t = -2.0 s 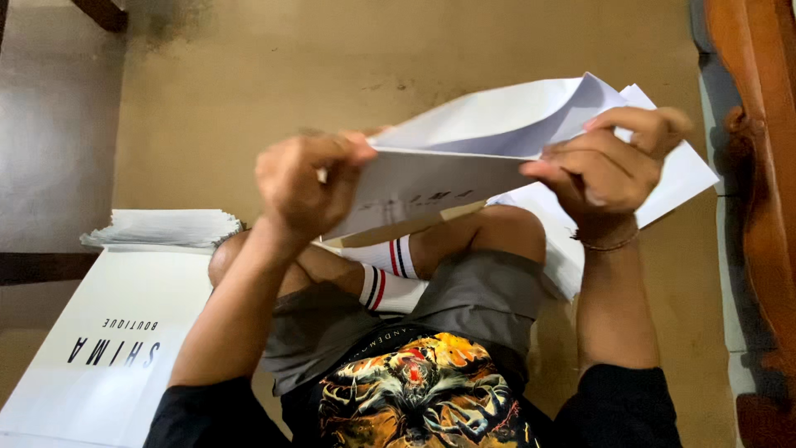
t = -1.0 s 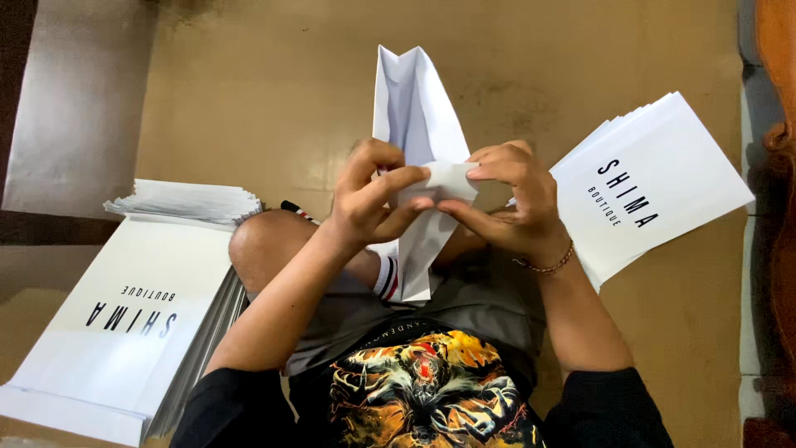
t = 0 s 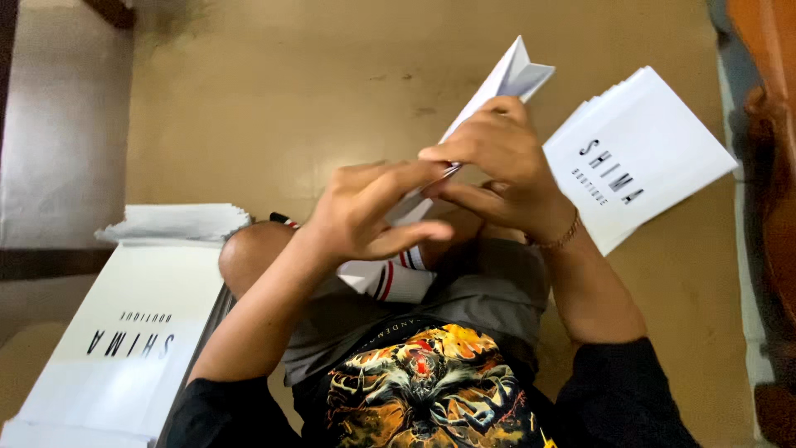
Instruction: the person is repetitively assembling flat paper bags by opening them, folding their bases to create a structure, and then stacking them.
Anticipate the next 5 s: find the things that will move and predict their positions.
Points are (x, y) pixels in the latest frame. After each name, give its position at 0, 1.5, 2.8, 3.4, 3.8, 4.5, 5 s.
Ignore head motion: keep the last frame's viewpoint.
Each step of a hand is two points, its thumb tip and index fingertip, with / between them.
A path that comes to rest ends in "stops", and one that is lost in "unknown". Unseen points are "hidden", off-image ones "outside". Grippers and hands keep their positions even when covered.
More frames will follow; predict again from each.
white SHIMA paper bag: (466, 143) (594, 158) hidden hidden hidden hidden (613, 139)
bundle of flat white paper bags: (131, 333) (131, 333) (137, 317) (141, 311) (123, 311) (124, 309) (61, 342)
left hand: (430, 237)/(442, 167) (168, 276)/(166, 274) outside/(55, 430) (45, 434)/(92, 445) outside/(52, 409) (51, 393)/(84, 391) outside
right hand: (431, 176)/(431, 146) (594, 203)/(610, 189) (205, 382)/(130, 366) (213, 374)/(139, 370) (198, 372)/(121, 361) (207, 365)/(124, 348) (220, 226)/(197, 207)

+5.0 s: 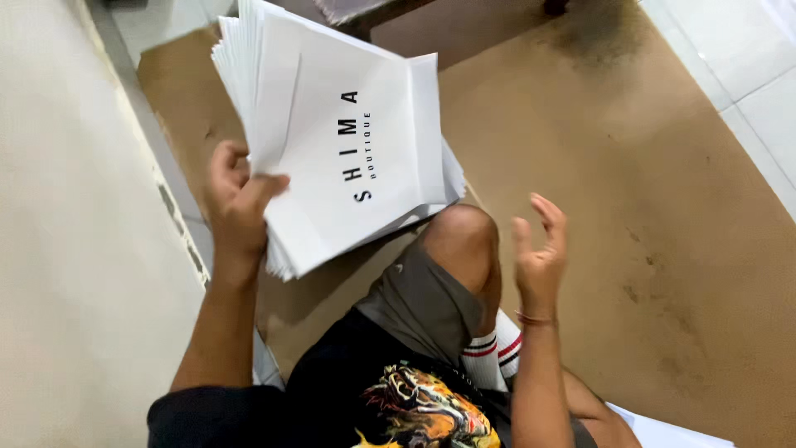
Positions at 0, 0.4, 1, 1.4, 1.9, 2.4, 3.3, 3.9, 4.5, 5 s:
bundle of flat white paper bags: (342, 143) (560, 162) (682, 307) (683, 306) (767, 343) (745, 335) (770, 334) (751, 314) outside (677, 284)
left hand: (283, 172)/(263, 152) (399, 156)/(396, 108) (607, 238)/(600, 218) (573, 202)/(592, 199) (622, 304)/(689, 252) (602, 301)/(673, 265) (615, 303)/(636, 262) (602, 350)/(606, 338) (625, 246)/(600, 237) (522, 257)/(527, 237)
right hand: (511, 223)/(524, 202) (663, 237)/(678, 218) (686, 369)/(716, 374) (632, 359)/(687, 366) (682, 372)/(753, 382) (739, 328)/(753, 315) (795, 379)/(739, 330) (653, 328)/(659, 315) (637, 307)/(655, 319) (581, 323)/(594, 322)

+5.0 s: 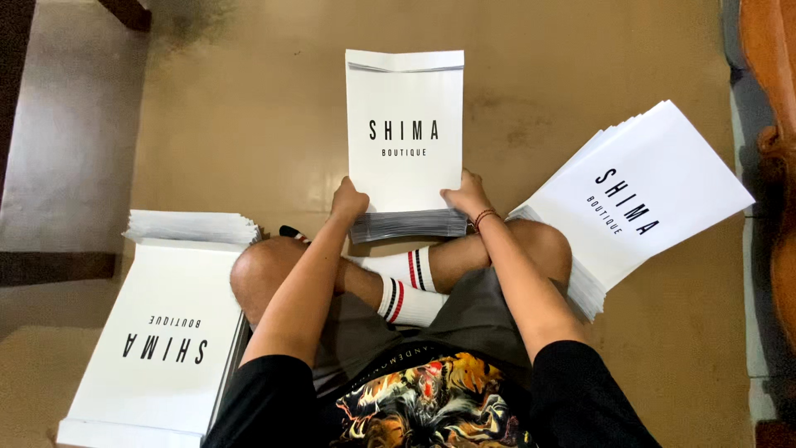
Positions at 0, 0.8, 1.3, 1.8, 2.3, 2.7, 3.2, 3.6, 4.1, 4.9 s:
bundle of flat white paper bags: (405, 139) (420, 193) stops
white SHIMA paper bag: hidden (413, 134) (417, 171) (410, 192) (435, 182) (435, 169) (433, 163) (428, 144) (396, 144) (440, 164)
left hand: (363, 199)/(352, 179) (361, 181)/(364, 165) (383, 186)/(344, 113) (391, 153)/(404, 134) (431, 236)/(413, 205) (352, 173)/(367, 161) (372, 191)/(375, 161) (384, 188)/(367, 188) (399, 180)/(417, 179) (440, 235)/(431, 206)
right hand: (441, 193)/(450, 178) (446, 179)/(486, 137) (477, 145)/(465, 120) (465, 204)/(465, 174) (482, 199)/(501, 191) (529, 166)/(520, 155) (495, 179)/(504, 155) (420, 178)/(423, 182) (442, 190)/(455, 192) (490, 215)/(486, 202)

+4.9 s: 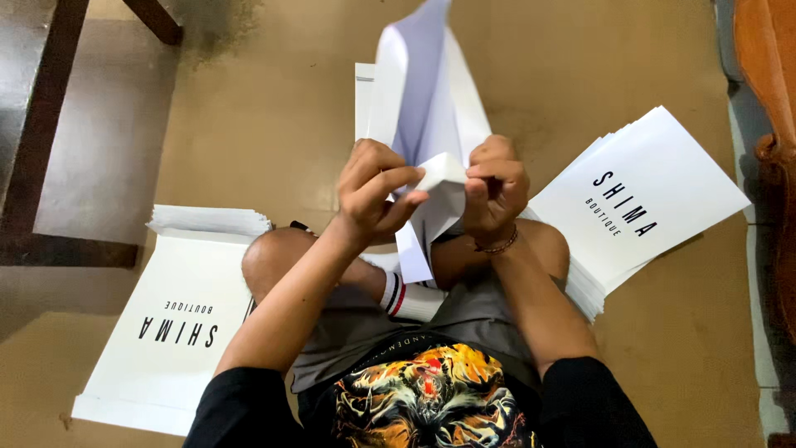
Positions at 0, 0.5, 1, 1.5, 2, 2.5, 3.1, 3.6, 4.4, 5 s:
white SHIMA paper bag: (429, 137) (476, 135) (520, 153) (436, 147) (428, 143) (442, 142) (493, 185) (521, 163) (620, 212) (636, 195)
left hand: (428, 200)/(421, 175) (471, 201)/(419, 195) (459, 164)/(458, 144) (399, 139)/(423, 95) (427, 219)/(416, 183) (450, 219)/(398, 213) (428, 207)/(443, 200) (344, 150)/(327, 147) (371, 183)/(361, 165) (346, 182)/(346, 172)
right hand: (474, 184)/(473, 175) (469, 149)/(505, 190) (463, 163)/(483, 159) (443, 167)/(476, 182) (435, 203)/(456, 163) (438, 203)/(486, 209) (469, 183)/(475, 183) (513, 188)/(539, 151) (625, 261)/(658, 254) (517, 161)/(526, 131)

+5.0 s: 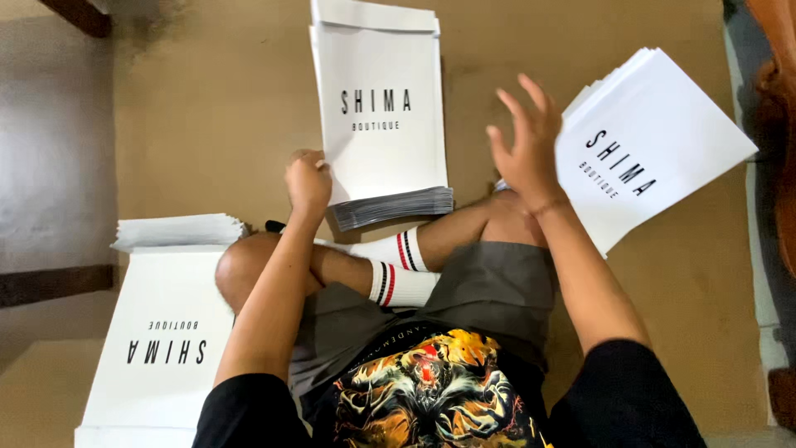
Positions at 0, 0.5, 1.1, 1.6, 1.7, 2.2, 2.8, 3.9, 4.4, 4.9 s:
white SHIMA paper bag: (379, 102) (370, 132) (367, 152) (351, 159) (368, 165) (370, 148) (372, 132) (357, 134) (371, 126) (433, 114)
left hand: (321, 167)/(319, 155) (323, 150)/(257, 90) (329, 163)/(351, 122) (308, 121)/(324, 124) (301, 118)/(320, 117) (326, 201)/(268, 185) (338, 195)/(334, 145) (311, 117)/(327, 161) (399, 186)/(367, 188) (389, 139)/(347, 77)
right hand: (498, 125)/(505, 91) (431, 95)/(413, 62) (452, 144)/(400, 110) (416, 167)/(415, 163) (431, 206)/(440, 207) (462, 143)/(510, 140) (437, 142)/(439, 126) (405, 203)/(407, 82) (425, 155)/(434, 164) (423, 165)/(425, 159)

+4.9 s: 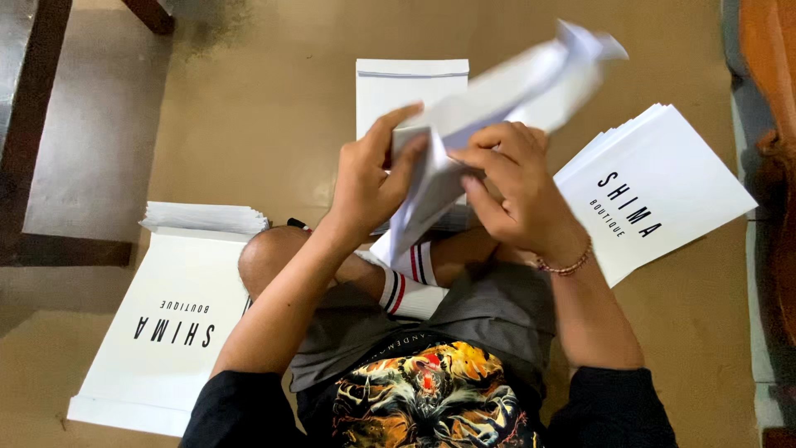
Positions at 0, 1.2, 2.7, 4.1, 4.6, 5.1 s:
white SHIMA paper bag: (479, 131) (432, 150) (525, 186) (633, 200) (643, 187) (643, 187)
white SHIMA paper bag: (408, 100) (408, 100) (408, 100) (408, 100) (443, 131) (389, 159)
left hand: (430, 151)/(401, 93) (403, 258)/(419, 213) (450, 201)/(464, 189) (379, 186)/(342, 167) (355, 181)/(359, 178) (387, 174)/(359, 97)
right hand: (462, 174)/(462, 170) (423, 221)/(436, 165) (472, 178)/(480, 174) (639, 252)/(663, 245) (509, 144)/(534, 99) (466, 141)/(450, 101)

